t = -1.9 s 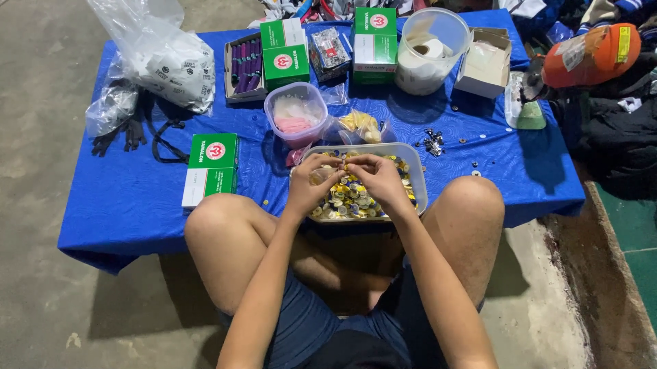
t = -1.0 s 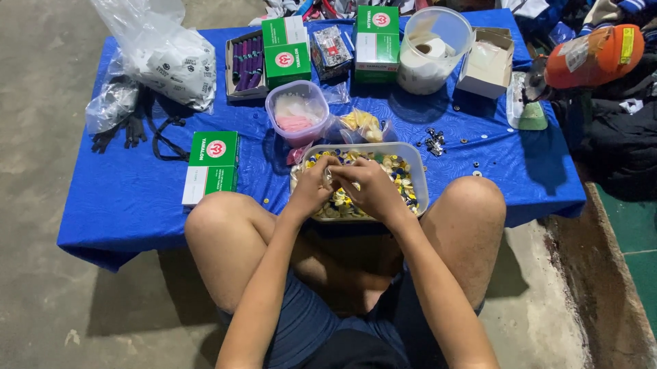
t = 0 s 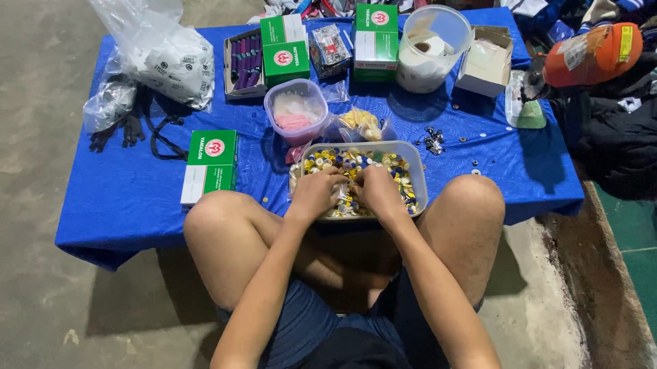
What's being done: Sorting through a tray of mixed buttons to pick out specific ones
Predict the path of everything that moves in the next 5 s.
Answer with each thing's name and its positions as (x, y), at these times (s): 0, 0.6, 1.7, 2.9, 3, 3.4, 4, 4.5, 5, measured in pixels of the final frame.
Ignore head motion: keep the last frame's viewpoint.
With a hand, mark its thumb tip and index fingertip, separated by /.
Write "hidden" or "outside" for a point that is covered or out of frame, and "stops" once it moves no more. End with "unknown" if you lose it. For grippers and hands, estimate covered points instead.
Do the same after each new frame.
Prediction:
small clear plastic bag of yellow buttons: (338, 189) (331, 180) (326, 178) (325, 192) (325, 191) (316, 182) (337, 183) (340, 185) (334, 179)
left hand: (337, 197)/(346, 183) (344, 176)/(344, 166) (343, 171)/(344, 165) (325, 165)/(333, 164) (323, 164)/(332, 164) (320, 157)/(321, 173) (337, 189)/(344, 171) (336, 183)/(347, 176) (345, 171)/(344, 169)
right hand: (354, 190)/(354, 187) (348, 178)/(345, 169) (371, 175)/(368, 174) (340, 177)/(340, 174) (344, 170)/(345, 167) (359, 184)/(355, 178) (360, 183)/(360, 182) (362, 188)/(360, 185) (364, 186)/(355, 188)

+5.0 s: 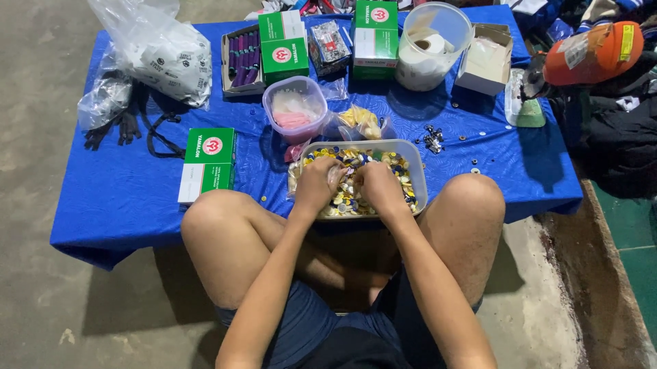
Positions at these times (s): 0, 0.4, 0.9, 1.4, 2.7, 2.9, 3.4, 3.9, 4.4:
small clear plastic bag of yellow buttons: (334, 177) (312, 174) (324, 187) stops
left hand: (345, 170)/(343, 168) (335, 158)/(332, 163) (323, 162)/(329, 161) (324, 163)/(333, 158) (323, 163)/(333, 156) (324, 163)/(333, 156) (319, 160)/(332, 155) (319, 160)/(334, 156) (309, 158)/(328, 162)
right hand: (364, 185)/(355, 187) (354, 189)/(348, 186) (348, 167)/(344, 160) (369, 180)/(363, 175) (362, 168)/(360, 165) (359, 181)/(358, 176) (359, 176)/(357, 174) (343, 169)/(344, 168) (338, 174)/(322, 163)

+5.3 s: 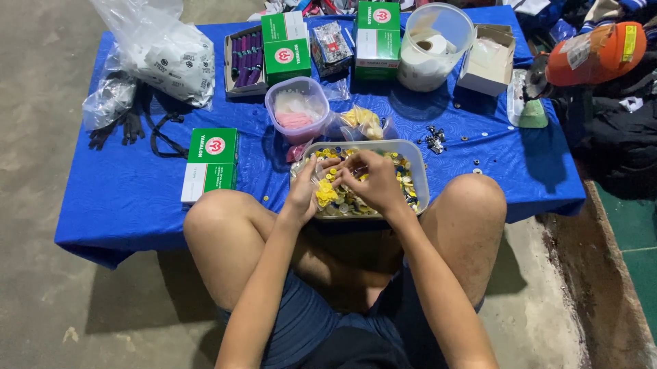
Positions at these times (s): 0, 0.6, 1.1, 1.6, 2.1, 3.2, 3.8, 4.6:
small clear plastic bag of yellow buttons: (324, 188) (326, 189) (326, 190) (324, 180) (333, 188) (341, 174) stops
left hand: (312, 154)/(337, 159) (313, 155)/(337, 157) (315, 153)/(337, 157) (348, 171)/(348, 176) (340, 189)/(352, 170) (356, 165)/(343, 162) stops
right hand: (336, 173)/(342, 168) (335, 183)/(329, 175) (336, 181)/(332, 178) (349, 160)/(348, 153) (336, 186)/(332, 180) (365, 177)/(363, 173) (359, 183)/(358, 176) (381, 173)/(372, 162)

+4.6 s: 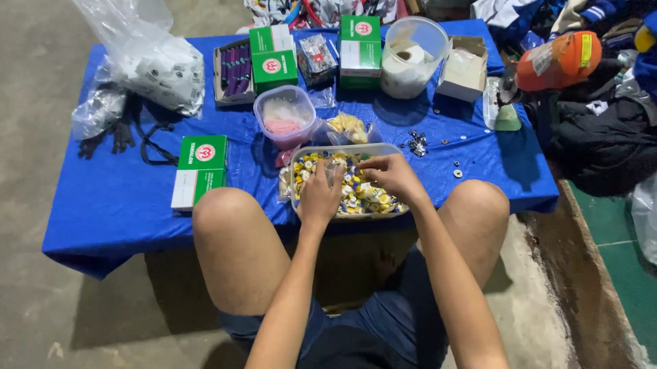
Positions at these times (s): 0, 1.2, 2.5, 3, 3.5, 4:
left hand: (344, 166)/(331, 165) (328, 163)/(331, 177) (346, 171)/(336, 160) (351, 184)/(340, 157) (347, 186)/(340, 161) (347, 188)/(342, 160)
right hand: (365, 173)/(356, 163) (364, 183)/(358, 180) (356, 167)/(357, 163) (350, 169)/(351, 163) (348, 168)/(347, 160) (352, 174)/(342, 159)

